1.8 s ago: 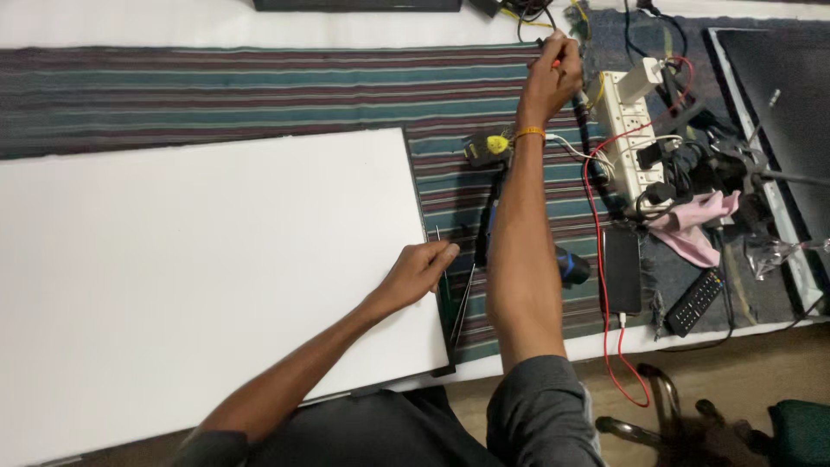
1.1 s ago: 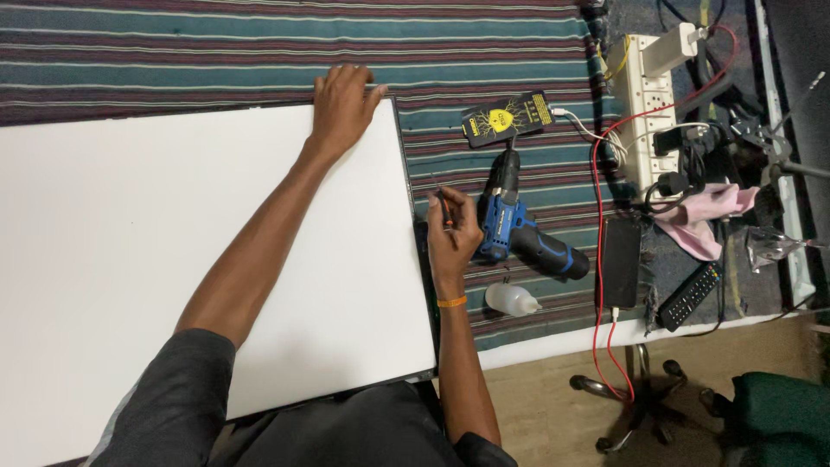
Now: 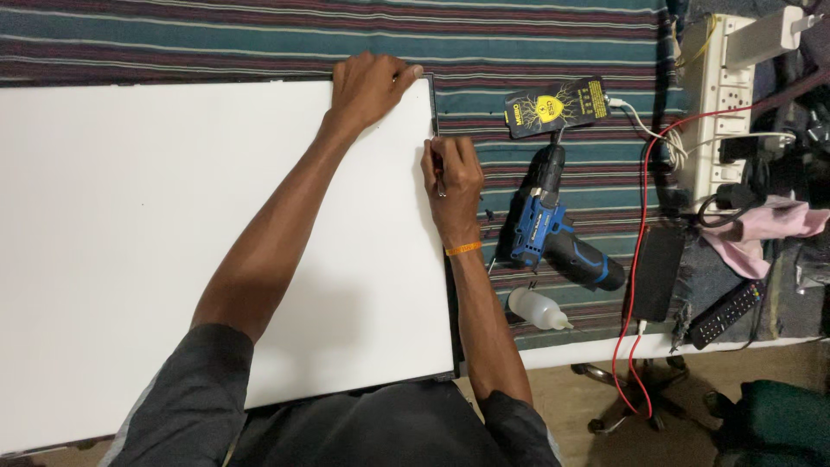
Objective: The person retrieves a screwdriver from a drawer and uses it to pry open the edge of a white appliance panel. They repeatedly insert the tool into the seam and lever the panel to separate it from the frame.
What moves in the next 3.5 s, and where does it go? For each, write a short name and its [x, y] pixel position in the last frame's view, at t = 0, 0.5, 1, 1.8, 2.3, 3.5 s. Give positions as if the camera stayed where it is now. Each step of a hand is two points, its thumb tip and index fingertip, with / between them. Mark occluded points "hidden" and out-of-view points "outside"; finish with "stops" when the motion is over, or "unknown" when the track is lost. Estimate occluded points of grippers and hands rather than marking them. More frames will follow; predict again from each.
orange-handled metal precision tool: [438, 167] [447, 166] [446, 162] [444, 133] [442, 119] [477, 185]
left hand: [419, 72]/[405, 84] [422, 71]/[404, 90] [426, 71]/[411, 81] [425, 70]/[410, 83] [426, 74]/[414, 82] [464, 118]/[462, 123]
right hand: [427, 151]/[435, 153] [431, 140]/[437, 146] [433, 130]/[439, 137] [431, 115]/[441, 131] [432, 106]/[442, 119] [461, 164]/[470, 160]

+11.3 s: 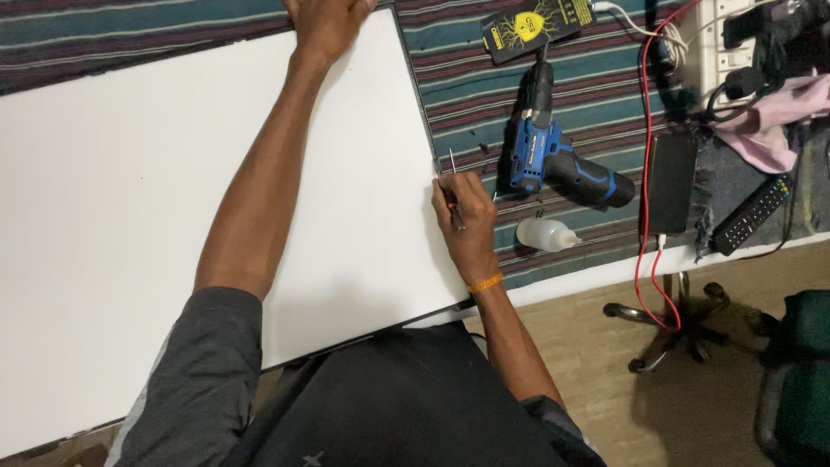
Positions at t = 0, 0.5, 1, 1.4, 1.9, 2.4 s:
orange-handled metal precision tool: [451, 205] [454, 206] [448, 186] [455, 176] [480, 218] [501, 268]
left hand: outside/[358, 9] outside/[362, 9] [374, 0]/[363, 14] outside/[357, 20] [459, 160]/[458, 163] [448, 175]/[435, 190]
right hand: [435, 181]/[441, 182] [435, 179]/[442, 183] [432, 173]/[441, 176] [441, 161]/[444, 150] [463, 201]/[472, 193] [485, 248]/[492, 244]

